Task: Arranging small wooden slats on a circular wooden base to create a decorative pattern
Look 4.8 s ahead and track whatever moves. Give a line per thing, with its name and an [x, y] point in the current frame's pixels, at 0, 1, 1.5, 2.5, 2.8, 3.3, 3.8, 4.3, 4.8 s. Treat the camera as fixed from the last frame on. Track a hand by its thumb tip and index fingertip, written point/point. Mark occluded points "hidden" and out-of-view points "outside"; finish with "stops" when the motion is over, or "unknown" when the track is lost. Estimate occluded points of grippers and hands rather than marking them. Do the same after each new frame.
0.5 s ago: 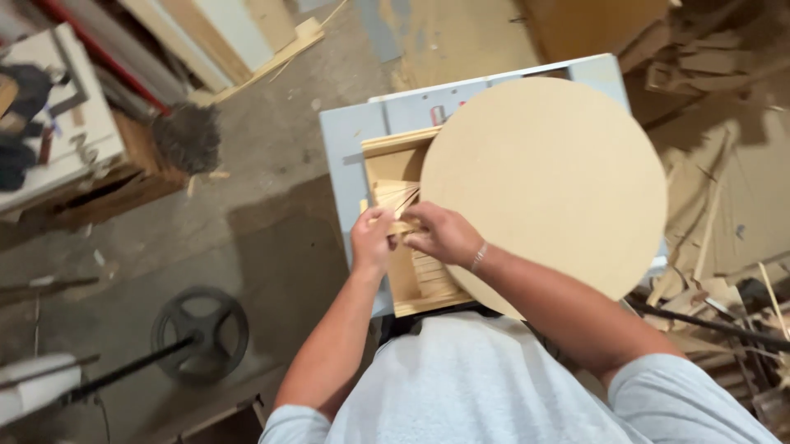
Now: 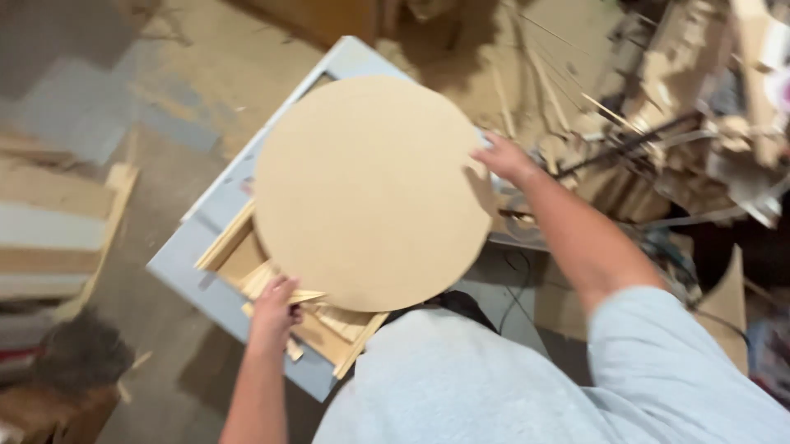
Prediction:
round wooden board: [373, 192] [754, 281] [581, 372] [580, 298] [574, 291] [577, 286] [577, 286] [577, 286] hidden
tapered wooden wedge: [304, 296] [468, 306] [458, 331] [499, 374] [498, 375] [466, 373] [339, 359] [312, 339] [316, 340]
left hand: [295, 280]/[290, 278] [470, 280]/[472, 275] [446, 307]/[445, 317] [486, 352]/[484, 357] [486, 354]/[484, 358] [451, 354]/[449, 356] [312, 353]/[314, 353] [287, 332]/[291, 332] [291, 333]/[294, 334]
right hand: [461, 157]/[475, 143] outside [608, 385]/[615, 392] [609, 325]/[610, 323] [589, 326]/[602, 320] [503, 320]/[492, 305] [420, 260]/[418, 258] [405, 257]/[408, 257] [393, 255]/[394, 253]

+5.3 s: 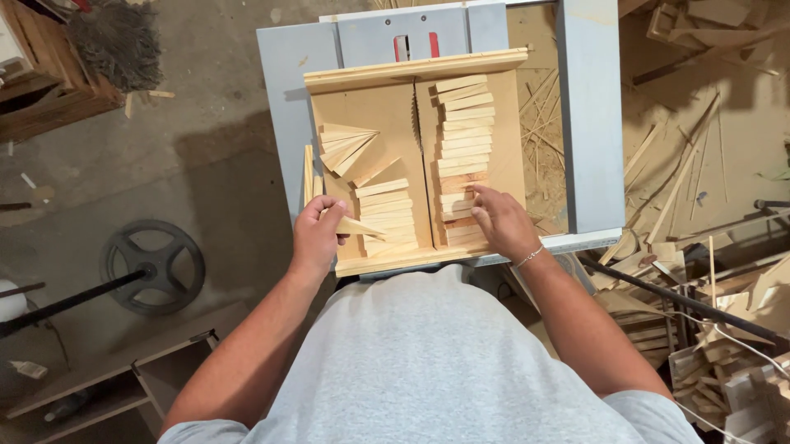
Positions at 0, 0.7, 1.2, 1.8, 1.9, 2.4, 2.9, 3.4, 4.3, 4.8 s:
tapered wooden wedge: [357, 227] [355, 224] [349, 224] [347, 221] [346, 221] [343, 223] [336, 227] [358, 217] [390, 226] [426, 232]
small pale wooden slat: hidden hidden hidden hidden hidden hidden [456, 99] [440, 130] [402, 215] [470, 221]
left hand: [341, 204]/[343, 206] [339, 201]/[340, 203] [334, 201]/[335, 203] [331, 199]/[332, 200] [329, 198]/[332, 200] [326, 201]/[327, 203] [320, 206]/[321, 207] [341, 203]/[339, 198] [389, 192]/[390, 204] [418, 186]/[408, 218]
right hand: [471, 209]/[474, 205] [462, 188]/[469, 187] [463, 175]/[470, 175] [461, 156]/[468, 153] [460, 155]/[468, 152] [458, 133]/[467, 131] [452, 107]/[462, 107] [429, 135]/[432, 122] [403, 229]/[407, 210] [483, 226]/[484, 228]

